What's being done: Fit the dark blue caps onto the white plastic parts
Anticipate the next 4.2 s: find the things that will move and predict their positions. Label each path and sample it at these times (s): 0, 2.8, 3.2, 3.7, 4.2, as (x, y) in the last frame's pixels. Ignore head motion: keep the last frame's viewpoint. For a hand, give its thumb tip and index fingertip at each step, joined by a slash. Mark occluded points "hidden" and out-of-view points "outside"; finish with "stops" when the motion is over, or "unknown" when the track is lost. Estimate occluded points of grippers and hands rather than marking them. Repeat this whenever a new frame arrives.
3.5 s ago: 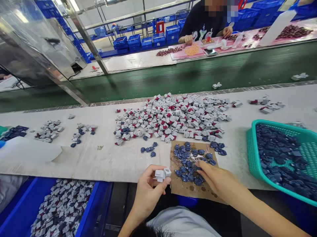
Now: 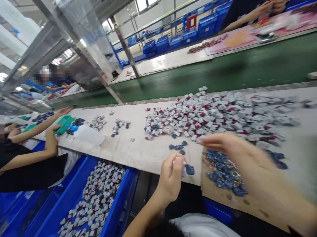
white plastic part: (203, 89) (187, 105) (210, 164) (211, 170) (222, 175)
left hand: (179, 155)/(184, 168) (182, 108)/(179, 115) (208, 172)/(209, 168) (215, 175)/(209, 170) (231, 186)/(218, 172)
right hand: (218, 139)/(204, 142) (266, 171)/(258, 167) (241, 177)/(248, 185) (240, 175)/(246, 182) (246, 178)/(247, 178)

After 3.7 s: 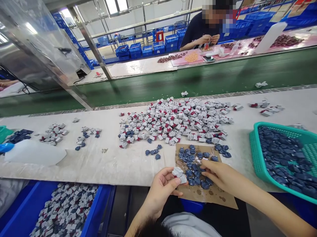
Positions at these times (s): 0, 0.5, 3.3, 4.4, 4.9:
white plastic part: (179, 175) (188, 178) hidden hidden hidden
white plastic part: (184, 93) (184, 93) (142, 94) (174, 166) (186, 176)
left hand: (184, 177)/(179, 172) (197, 185)/(186, 173) (147, 95)/(146, 96) (179, 169)/(176, 159) (194, 180)/(189, 172)
right hand: (203, 170)/(207, 174) (206, 174)/(207, 172) (222, 165)/(215, 161) (206, 170)/(205, 174) (199, 178)/(198, 176)

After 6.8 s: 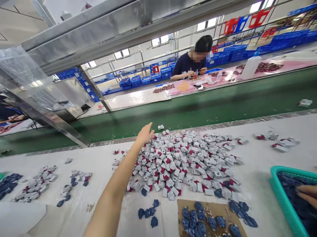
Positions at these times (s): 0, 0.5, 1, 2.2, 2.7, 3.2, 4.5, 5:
white plastic part: (161, 127) (154, 126) (156, 217) outside outside outside outside outside
left hand: (155, 129)/(153, 125) (157, 127)/(154, 127) (162, 230)/(158, 217) outside outside outside outside outside

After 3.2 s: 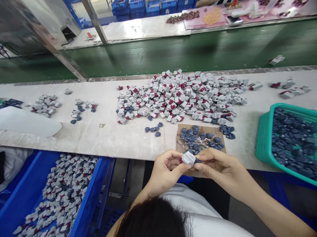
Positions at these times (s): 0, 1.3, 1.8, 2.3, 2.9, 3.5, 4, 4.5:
white plastic part: (189, 158) (188, 171) (181, 158) (148, 168) (170, 158) (177, 159) (183, 162) (185, 164)
dark blue cap: (197, 161) (197, 174) (190, 159) (224, 171) hidden hidden hidden hidden
dark blue cap: hidden hidden hidden hidden hidden hidden (205, 161) (198, 164)
left hand: (192, 165)/(187, 161) (191, 155)/(189, 166) (188, 159)/(186, 159) (157, 169)/(155, 170) (174, 162)/(172, 157) (181, 164)/(180, 159) (192, 170)/(187, 162) (194, 171)/(188, 164)
right hand: (195, 166)/(196, 165) (191, 132)/(176, 148) (192, 155)/(189, 155) (217, 168)/(221, 172) (204, 152)/(207, 156) (203, 151)/(211, 154) (205, 165)/(207, 161) (200, 169)/(200, 169)

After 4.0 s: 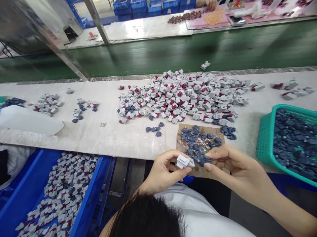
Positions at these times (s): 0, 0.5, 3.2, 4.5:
white plastic part: (205, 65) (205, 65) (155, 63) (190, 153)
dark blue cap: (206, 161) (199, 164) hidden hidden
left hand: (193, 170)/(188, 162) (195, 170)/(189, 164) (161, 63)/(158, 59) (196, 154)/(196, 149)
right hand: (206, 164)/(208, 161) (201, 168)/(201, 168) (281, 135)/(273, 130) (205, 159)/(196, 153)

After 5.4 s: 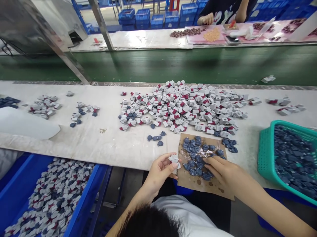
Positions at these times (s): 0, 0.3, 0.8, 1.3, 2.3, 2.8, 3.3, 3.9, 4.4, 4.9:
white plastic part: (174, 161) (179, 163) (189, 173) (193, 177) hidden hidden hidden hidden hidden hidden
white plastic part: (268, 79) (268, 79) (268, 79) (268, 79) (268, 79) (268, 79) (252, 96) (232, 116) (186, 157) (180, 157)
left hand: (180, 163)/(177, 154) (186, 167)/(179, 154) (200, 186)/(190, 167) (200, 189)/(197, 172) unknown
right hand: (208, 164)/(204, 164) (210, 162)/(209, 168) (208, 179)/(206, 178) (203, 181)/(202, 188) (279, 139)/(271, 135) (278, 139)/(265, 136) (278, 140)/(268, 144) (312, 162)/(283, 155) (212, 162)/(203, 157) (210, 162)/(204, 163)

